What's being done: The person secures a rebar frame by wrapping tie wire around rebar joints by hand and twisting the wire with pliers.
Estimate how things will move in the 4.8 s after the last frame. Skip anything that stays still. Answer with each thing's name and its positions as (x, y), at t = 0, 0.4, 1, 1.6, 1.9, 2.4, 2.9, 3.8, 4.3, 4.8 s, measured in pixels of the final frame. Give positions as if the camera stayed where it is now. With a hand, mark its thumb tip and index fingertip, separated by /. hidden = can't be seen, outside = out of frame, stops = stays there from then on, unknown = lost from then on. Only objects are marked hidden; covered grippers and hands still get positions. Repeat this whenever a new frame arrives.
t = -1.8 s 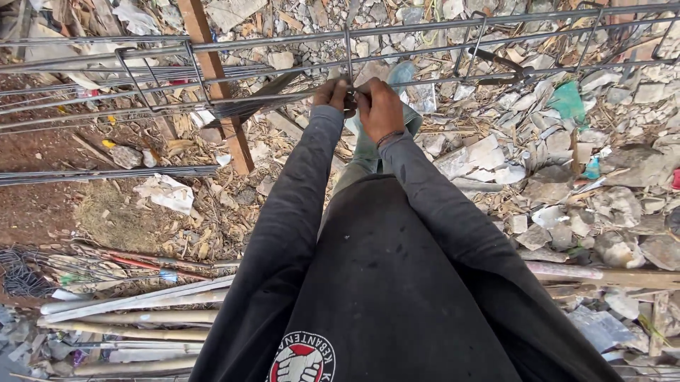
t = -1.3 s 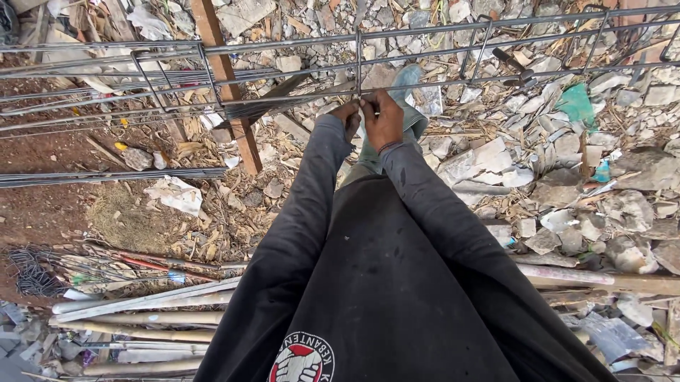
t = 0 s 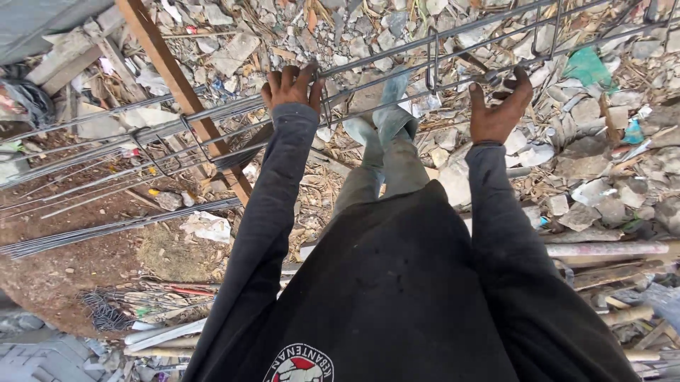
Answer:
metal pliers: (484, 73) (523, 114) (373, 192) (350, 169) (352, 164) (342, 157) (352, 166) (368, 138) (354, 148) (354, 169)
left hand: (323, 78)/(314, 61) (321, 89)/(320, 85) (328, 65)/(325, 61) (328, 62)/(324, 58) (331, 64)/(326, 60) (332, 63)/(329, 57) (334, 64)/(330, 58) (331, 60)/(328, 50) (334, 61)/(330, 49) (355, 139)/(337, 139)
right hand: (477, 90)/(515, 74) (525, 122)/(541, 126) (370, 205)/(366, 190) (356, 183)/(353, 162) (359, 180)/(356, 161) (342, 170)/(348, 156) (362, 162)/(351, 178) (384, 160)/(389, 135) (367, 169)/(372, 155) (344, 194)/(358, 171)

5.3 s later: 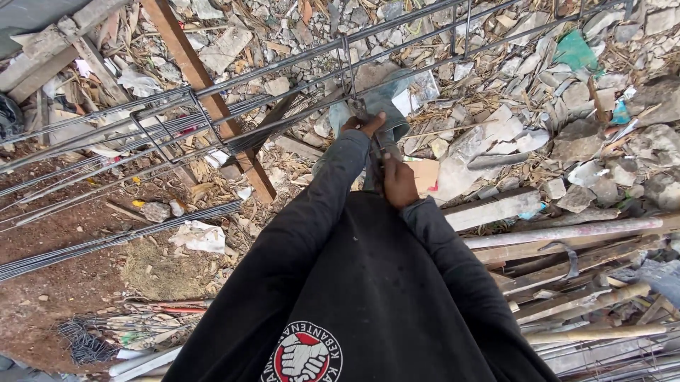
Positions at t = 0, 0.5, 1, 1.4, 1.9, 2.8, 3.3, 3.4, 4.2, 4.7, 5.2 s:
metal pliers: (371, 138) (373, 138) (359, 109) (364, 122) (398, 124) (545, 157) outside outside (535, 22) (480, 31) (480, 31)
thin tie wire: hidden hidden hidden hidden hidden (465, 121) (488, 48) (426, 65) (365, 97) (380, 75) (392, 84)
left hand: (381, 117)/(370, 121) (374, 108)/(371, 119) (372, 104)/(350, 112) (379, 105)/(375, 116) (415, 115)/(414, 114) (477, 129)/(489, 116) (485, 35)/(480, 35) (405, 38)/(401, 42) (360, 88)/(358, 87) (391, 82)/(389, 83) (408, 83)/(408, 81)
right hand: (379, 159)/(378, 155) (385, 158)/(387, 153) (388, 154)/(371, 164) (390, 158)/(387, 157) (391, 181)/(389, 171) (454, 158)/(473, 103) (672, 92)/(646, 9) outside/(653, 33) (528, 40)/(544, 9) (389, 49)/(386, 52) (399, 69)/(399, 62)

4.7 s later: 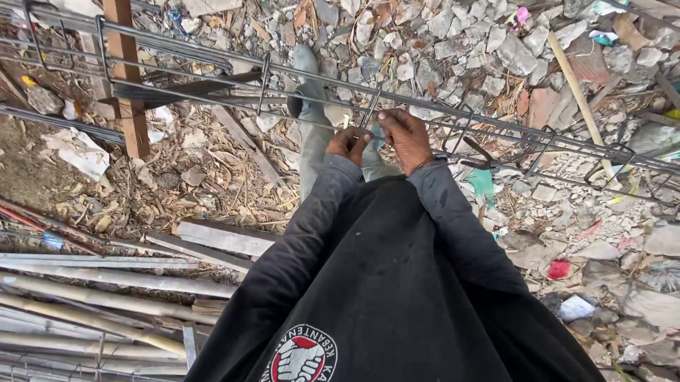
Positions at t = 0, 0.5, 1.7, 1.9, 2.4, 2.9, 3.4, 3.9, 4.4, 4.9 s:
thin tie wire: (363, 129) (368, 142) (362, 119) (365, 119) (382, 105) (384, 101) (386, 99) (386, 104) (385, 100) (386, 98)
left hand: (368, 140)/(366, 140) (379, 149)/(379, 148) (364, 127)/(361, 123) (368, 125)/(365, 122) (385, 111)/(386, 100) (377, 111)/(374, 99) (384, 111)/(378, 107) stops
right hand: (383, 117)/(379, 117) (381, 137)/(384, 131) (384, 99)/(402, 104) (387, 108)/(406, 112) (388, 108)/(391, 93) (389, 89)/(393, 90) (390, 84)/(393, 83) (385, 82)/(391, 80) (388, 91)/(389, 77) (390, 81)/(397, 77)

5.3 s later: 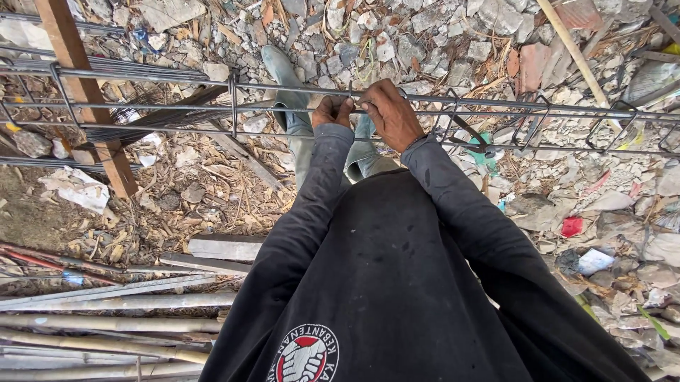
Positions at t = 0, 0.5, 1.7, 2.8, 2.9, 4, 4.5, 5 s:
metal pliers: (471, 139) (471, 139) hidden hidden hidden (493, 158) (501, 161) (641, 224)
thin tie wire: (353, 98) (354, 99) (359, 84) (357, 77) (350, 77) hidden hidden hidden
left hand: (350, 105)/(348, 104) (348, 94)/(344, 102) (355, 103)/(353, 96) (349, 51)/(343, 38) (334, 54)/(322, 40) (377, 93)/(380, 89) (356, 93)/(359, 91) (342, 131)/(342, 131)
right hand: (365, 107)/(364, 103) (371, 114)/(361, 102) (365, 78)/(370, 76) (378, 89)/(366, 78) (378, 88)/(362, 76) (476, 169)/(495, 158) (496, 177)/(523, 170) outside

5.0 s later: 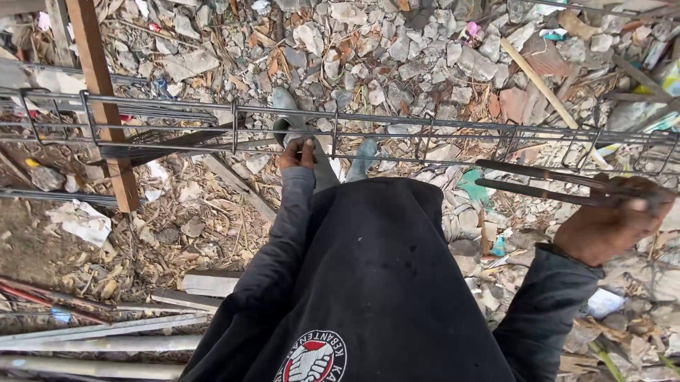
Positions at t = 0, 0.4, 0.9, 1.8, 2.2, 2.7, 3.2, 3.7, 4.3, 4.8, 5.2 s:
metal pliers: (579, 189) (391, 164) (350, 86) (336, 85) (336, 86) (352, 97) (349, 100) (360, 102) (343, 99) (348, 109) (328, 99)
left hand: (311, 141)/(312, 141) (323, 129)/(312, 124) (329, 125)/(326, 123) (339, 126)/(338, 125) (340, 125)/(337, 123) (339, 122)/(346, 125) (325, 113)/(333, 117) (336, 109)/(341, 112) (336, 112)/(342, 114) (332, 115)/(336, 117) (338, 112)/(340, 113)
right hand: (615, 188)/(621, 183) (388, 165)/(379, 160) (381, 89)/(336, 96) (349, 80)/(330, 101) (346, 80)/(331, 107) (366, 93)/(352, 79) (360, 102)/(359, 81) (358, 99)/(385, 106) (358, 108)/(361, 88) (367, 122)/(364, 102) (343, 97)/(326, 82)

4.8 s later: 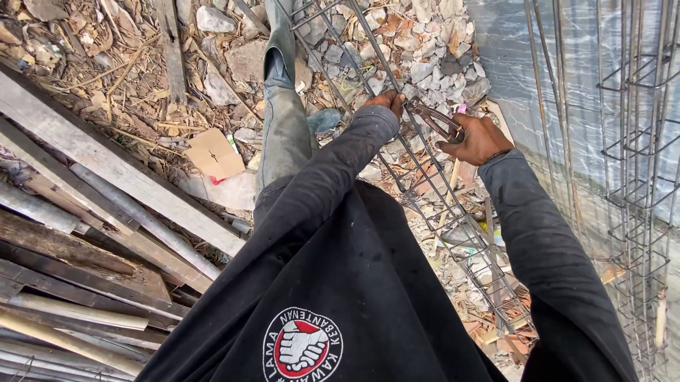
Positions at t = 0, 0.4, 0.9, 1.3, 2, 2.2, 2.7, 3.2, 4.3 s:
metal pliers: (438, 121) (455, 108) (454, 114) (469, 112) (469, 123) (472, 126) (478, 137) (471, 152) (444, 279)
left hand: (402, 97)/(399, 101) (406, 100)/(402, 100) (422, 129)/(417, 125) (451, 95)/(462, 104) (445, 96)/(457, 110) (443, 97)/(464, 110) (466, 105)/(476, 113) (450, 121)/(462, 132) (451, 261)/(477, 236)
right hand: (442, 148)/(452, 129) (468, 122)/(474, 97) (474, 147)/(476, 106) (494, 125)/(493, 100) (483, 138)/(486, 111) (483, 119)/(495, 149) (510, 130)/(495, 155) (476, 180)/(497, 166) (459, 275)/(457, 259)

